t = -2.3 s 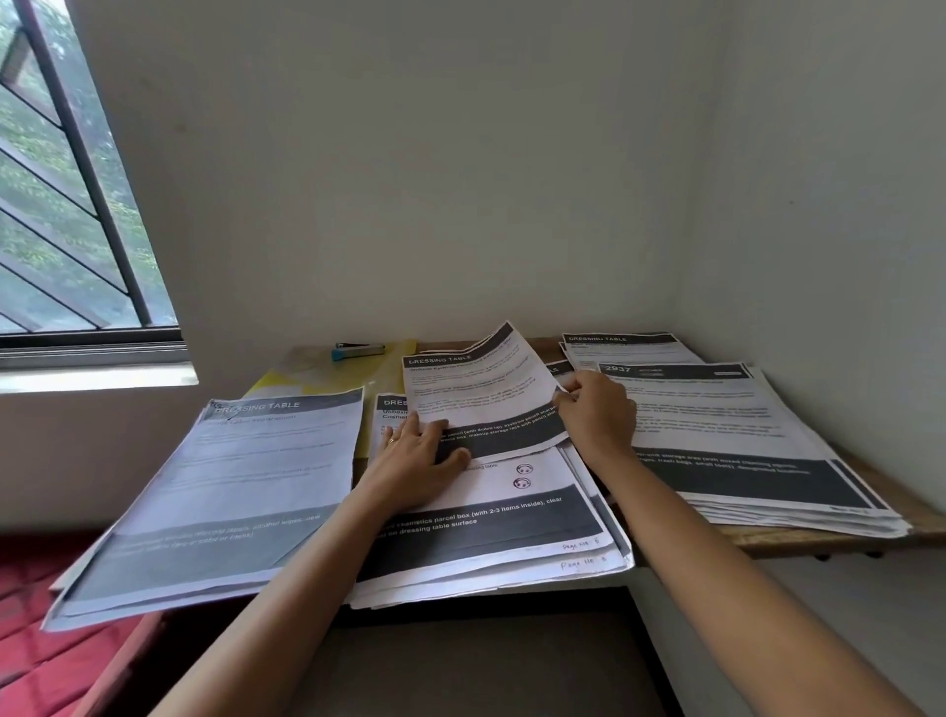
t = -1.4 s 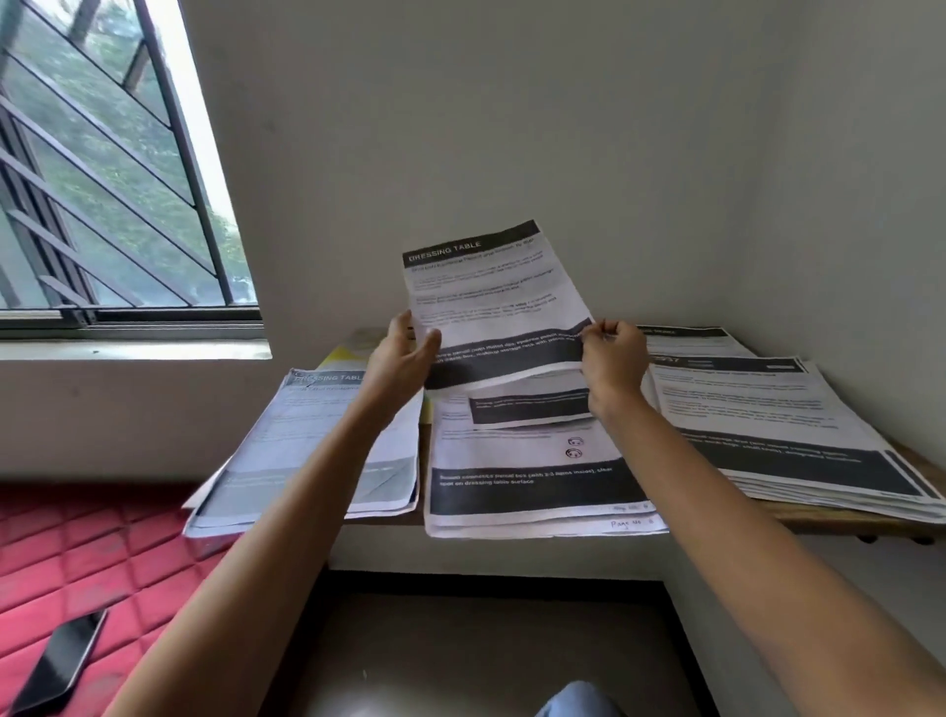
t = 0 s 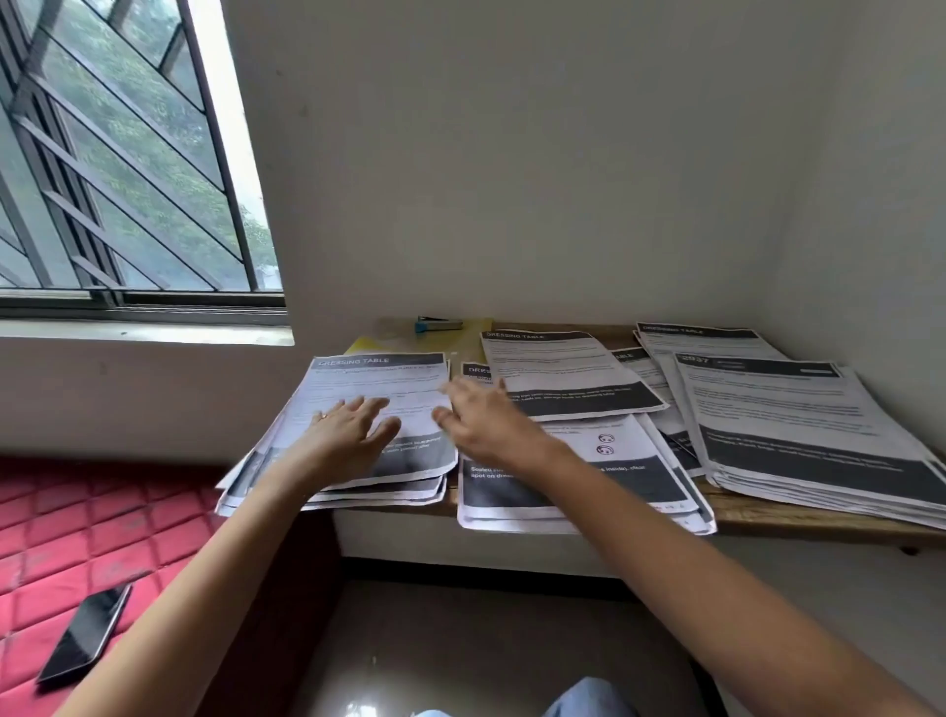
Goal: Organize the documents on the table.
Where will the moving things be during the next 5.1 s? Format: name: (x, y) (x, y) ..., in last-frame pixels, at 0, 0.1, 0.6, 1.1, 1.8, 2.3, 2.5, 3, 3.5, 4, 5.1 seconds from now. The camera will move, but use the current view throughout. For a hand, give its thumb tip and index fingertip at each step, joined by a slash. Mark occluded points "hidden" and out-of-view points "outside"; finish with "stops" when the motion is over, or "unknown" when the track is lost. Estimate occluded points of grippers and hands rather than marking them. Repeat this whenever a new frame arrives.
printed Dressing Table sheet: (377, 414) (352, 415) stops
printed curling iron instruction sheet: (562, 373) (562, 373) (566, 361) (568, 356) (567, 350) (568, 346) (581, 340) (724, 342) (707, 350) (580, 422) (569, 410)
left hand: (401, 418)/(386, 401) (423, 398)/(411, 379) (548, 395)/(530, 366) (546, 408)/(532, 383) (546, 409)/(530, 384) (544, 406)/(524, 377) (548, 402)/(531, 371) (658, 393)/(638, 350) (622, 322)/(593, 303) (565, 407)/(551, 379) (632, 345)/(609, 340)
right hand: (434, 406)/(440, 379) (484, 377)/(492, 352) (610, 391)/(637, 381) (626, 395)/(631, 371) (626, 390)/(632, 372) (632, 381)/(631, 368) (653, 366)/(644, 355) (828, 382)/(818, 365) (816, 393)/(812, 381) (647, 440)/(651, 400) (674, 336)/(685, 338)

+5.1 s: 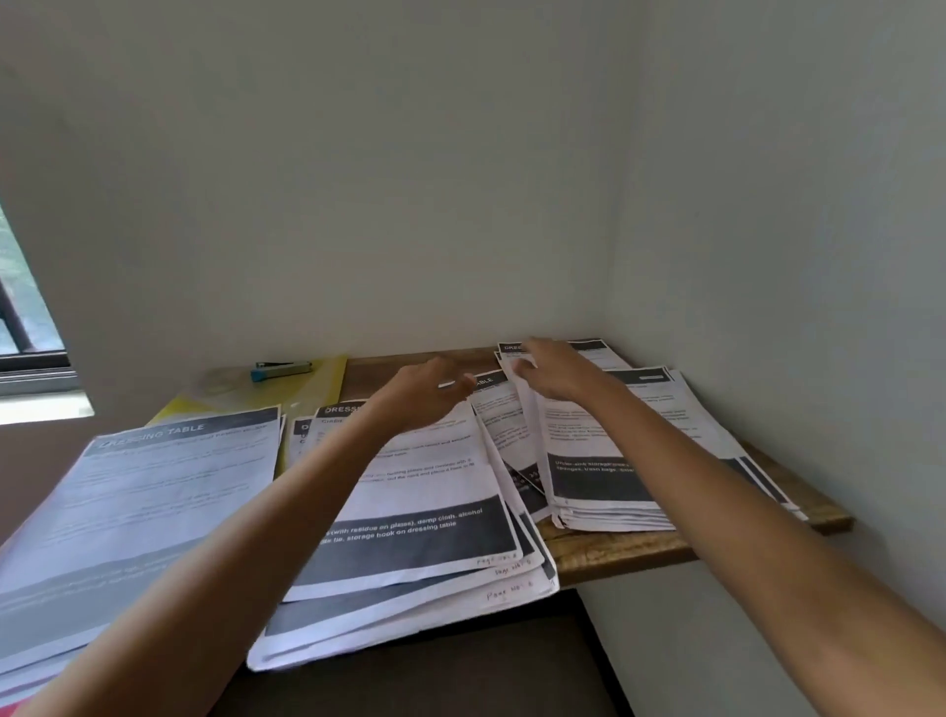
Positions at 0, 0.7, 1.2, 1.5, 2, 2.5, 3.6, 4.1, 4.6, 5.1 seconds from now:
printed Dressing Table sheet: (584, 353) (563, 354) (563, 320) (523, 304) (418, 273) (430, 410) (441, 419) (469, 390) (492, 386) (420, 409)
printed Dressing Table sheet: hidden hidden (543, 279) (514, 389) (446, 373) (444, 539) (452, 535) (460, 534) stops
left hand: (472, 379)/(455, 373) (525, 364)/(511, 364) (518, 343)/(507, 329) (471, 311)/(460, 300) (350, 284)/(340, 275) (351, 412)/(354, 400) (382, 431)/(374, 406) (383, 427)/(378, 411) (371, 400)/(372, 395) (322, 450)/(327, 432)
right hand: (516, 363)/(529, 362) (534, 386)/(536, 383) (540, 380)/(545, 360) (540, 382)/(546, 360) (549, 349)/(550, 348) (490, 402)/(499, 380) (500, 391)/(505, 392) (536, 369)/(541, 372) (563, 357)/(567, 358) (497, 370)/(503, 369)

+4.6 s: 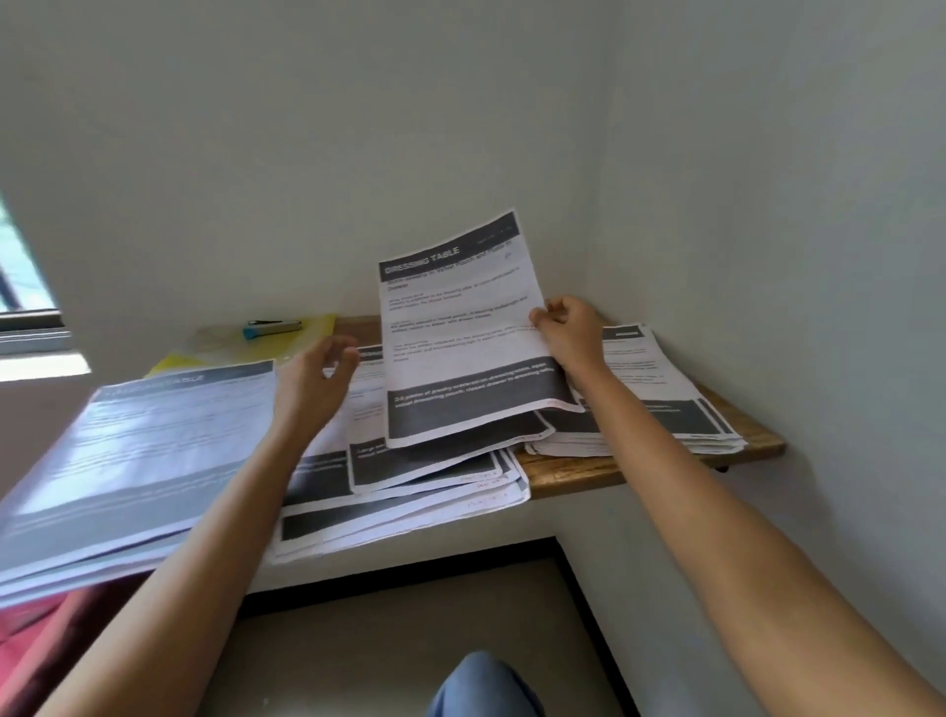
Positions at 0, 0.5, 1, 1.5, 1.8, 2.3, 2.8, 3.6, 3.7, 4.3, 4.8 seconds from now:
printed Dressing Table sheet: (466, 333) (395, 352) (220, 389) (105, 470) (88, 476) (107, 468) (112, 466) (112, 466) (112, 466) (112, 466) hidden
printed Dressing Table sheet: (443, 455) (443, 455) (443, 455) (443, 455) (443, 455) (443, 455) (443, 455) (402, 407) (397, 405) (346, 317) (169, 408)
left hand: (354, 349)/(355, 345) (310, 390)/(314, 377) (150, 436)/(153, 384) (13, 506)/(39, 451) (95, 470)/(93, 435) (180, 474)/(178, 446) (188, 461)/(178, 438) (395, 437)/(380, 401) (392, 435)/(379, 403) (315, 354)/(287, 318) (76, 448)/(98, 376)
right hand: (534, 310)/(537, 311) (471, 320)/(477, 320) (341, 343)/(355, 331) (228, 433)/(242, 398) (204, 449)/(232, 410) (220, 446)/(237, 409) (223, 431)/(246, 393) (458, 392)/(493, 375) (471, 384)/(494, 362) (447, 312)/(447, 305) (285, 397)/(263, 351)

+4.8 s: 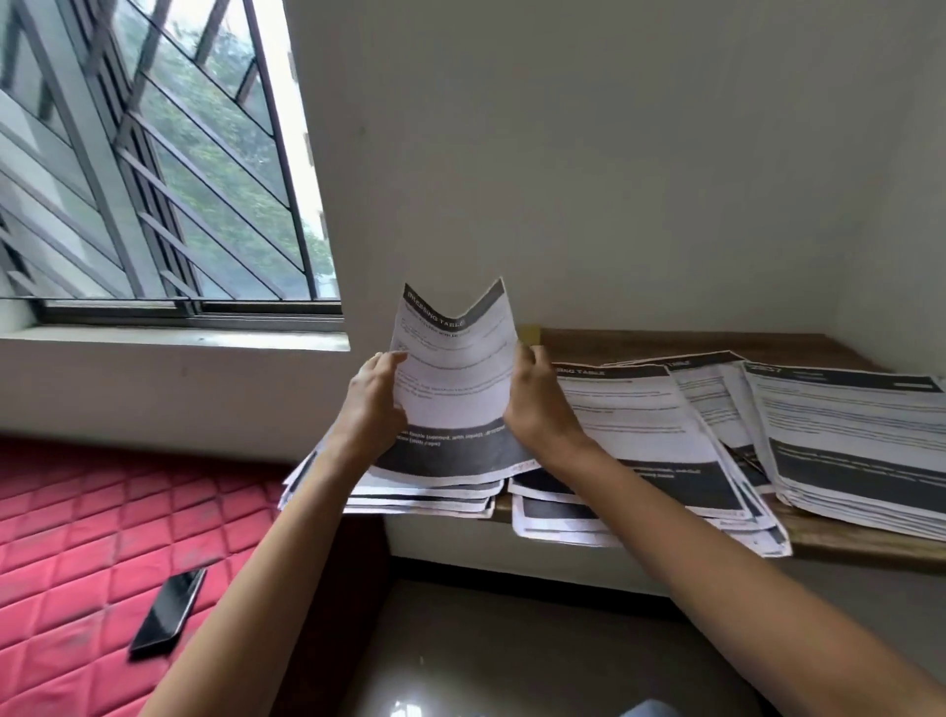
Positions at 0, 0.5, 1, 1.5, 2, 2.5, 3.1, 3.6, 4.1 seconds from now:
printed Dressing Table sheet: (454, 387) (427, 424) (436, 422) (412, 431) stops
printed Dressing Table sheet: (709, 399) (709, 399) (709, 399) (709, 399) (709, 399) (730, 382) (710, 363) (725, 305) (783, 226)
printed Multi-Room sheet: hidden hidden hidden hidden hidden (612, 367) (617, 357) (650, 305) (678, 251)
left hand: (382, 406)/(398, 354) (407, 422)/(407, 393) (448, 436)/(438, 416) (575, 405)/(559, 376) (659, 396)/(644, 374) (656, 401)/(639, 378) (657, 398)/(639, 377) (655, 397)/(639, 375) (664, 375)/(630, 363)
right hand: (525, 393)/(511, 350) (481, 436)/(489, 407) (481, 425)/(494, 394) (646, 401)/(678, 379) (703, 374)/(701, 364) (667, 382)/(638, 352) (666, 363)/(653, 359) (705, 275)/(706, 269) (762, 165)/(759, 167)

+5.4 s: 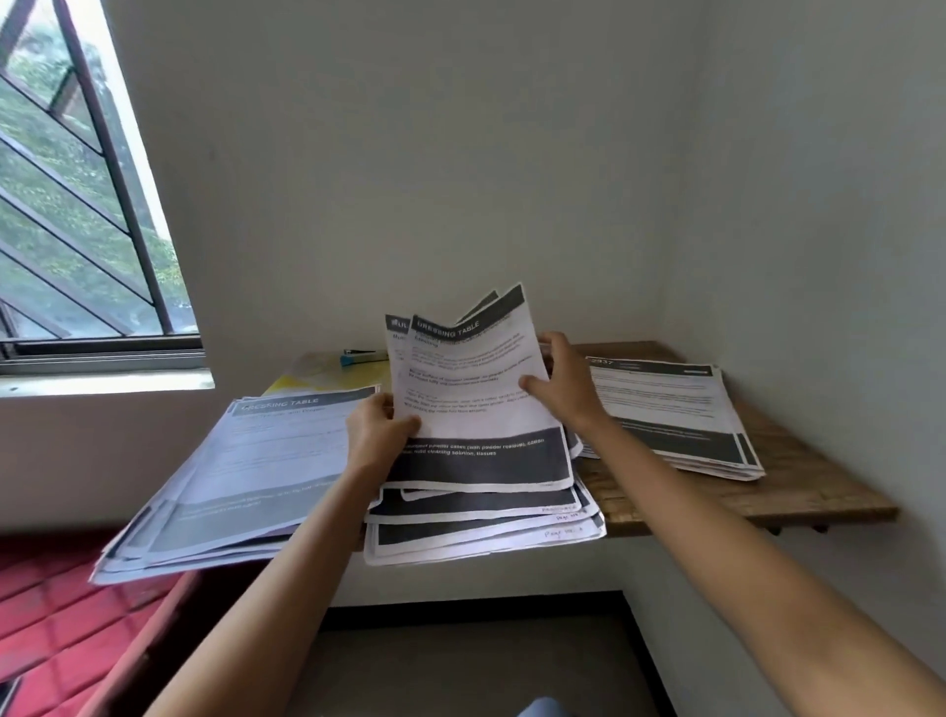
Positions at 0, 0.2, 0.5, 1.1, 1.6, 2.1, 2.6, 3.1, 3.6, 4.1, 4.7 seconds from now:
printed Dressing Table sheet: (476, 396) (474, 402) (484, 416) (483, 421) (484, 421) (470, 366) (349, 371) (302, 453) (290, 457) (278, 458) (278, 458)
printed Multi-Room sheet: (398, 347) (404, 362) (407, 386) (407, 386) (407, 386) (407, 386) (407, 386) (407, 386) (407, 386) (407, 386) (470, 423)
left hand: (417, 424)/(411, 406) (423, 422)/(404, 392) (450, 419)/(429, 388) (456, 431)/(440, 411) (458, 432)/(437, 409) (434, 383)/(404, 349) (315, 368)/(289, 344) (331, 450)/(319, 420) (319, 467)/(308, 443) (377, 429)/(368, 404) (421, 446)/(412, 422)
right hand: (520, 380)/(536, 344) (525, 393)/(532, 366) (528, 409)/(539, 391) (523, 416)/(542, 392) (527, 414)/(542, 389) (535, 342)/(539, 332) (421, 366)/(422, 364) (359, 421)/(383, 390) (338, 461)/(351, 431) (464, 399)/(498, 384) (532, 411)/(544, 396)

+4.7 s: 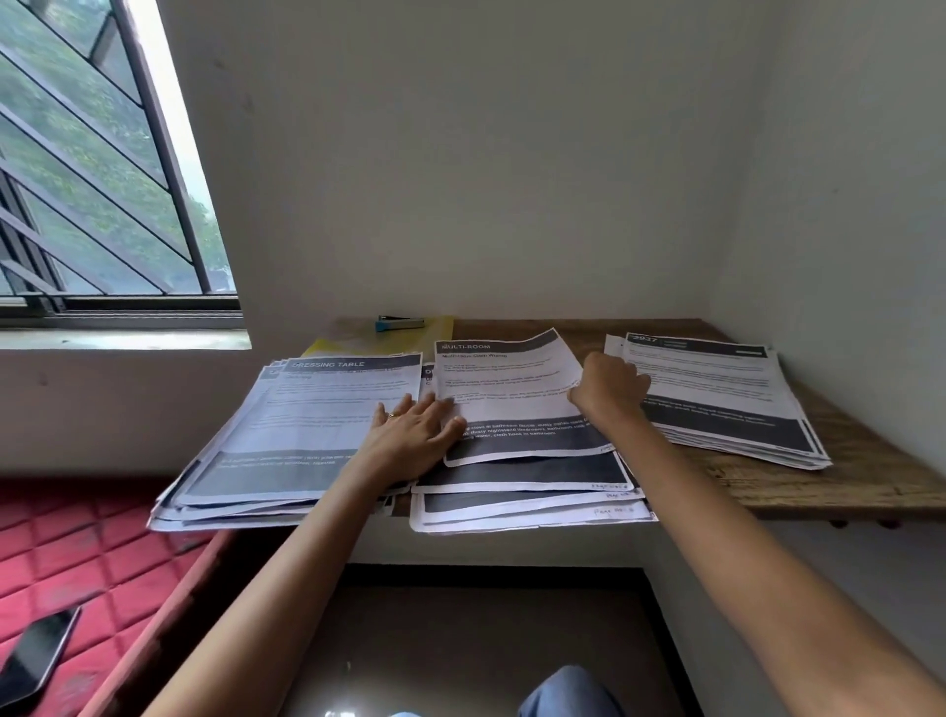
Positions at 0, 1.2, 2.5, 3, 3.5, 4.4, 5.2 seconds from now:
printed curling iron instruction sheet: (517, 473) (517, 473) (528, 418) (550, 407) (562, 397) (554, 380) (578, 262)
printed Multi-Room sheet: (510, 396) (315, 418) (322, 423) stops
stack of hand-numbered printed pages: (525, 507) (525, 507) (524, 440) (530, 426) (539, 409) (539, 410) (551, 292)
thick stack of printed pages headed 2937: (714, 395) (714, 395) (710, 391) (722, 394) (747, 394) (775, 396) (775, 396)
left hand: (461, 417)/(451, 393) (339, 408)/(329, 382) (545, 554)/(538, 434) (552, 518)/(547, 431) (561, 478)/(558, 427) (525, 391)/(473, 367) (477, 286)/(471, 276)
right hand: (574, 387)/(588, 372) (390, 398)/(410, 368) (596, 403)/(584, 389) (618, 415)/(606, 402) (667, 427)/(647, 424) (586, 389)/(597, 362) (613, 324)/(617, 303)

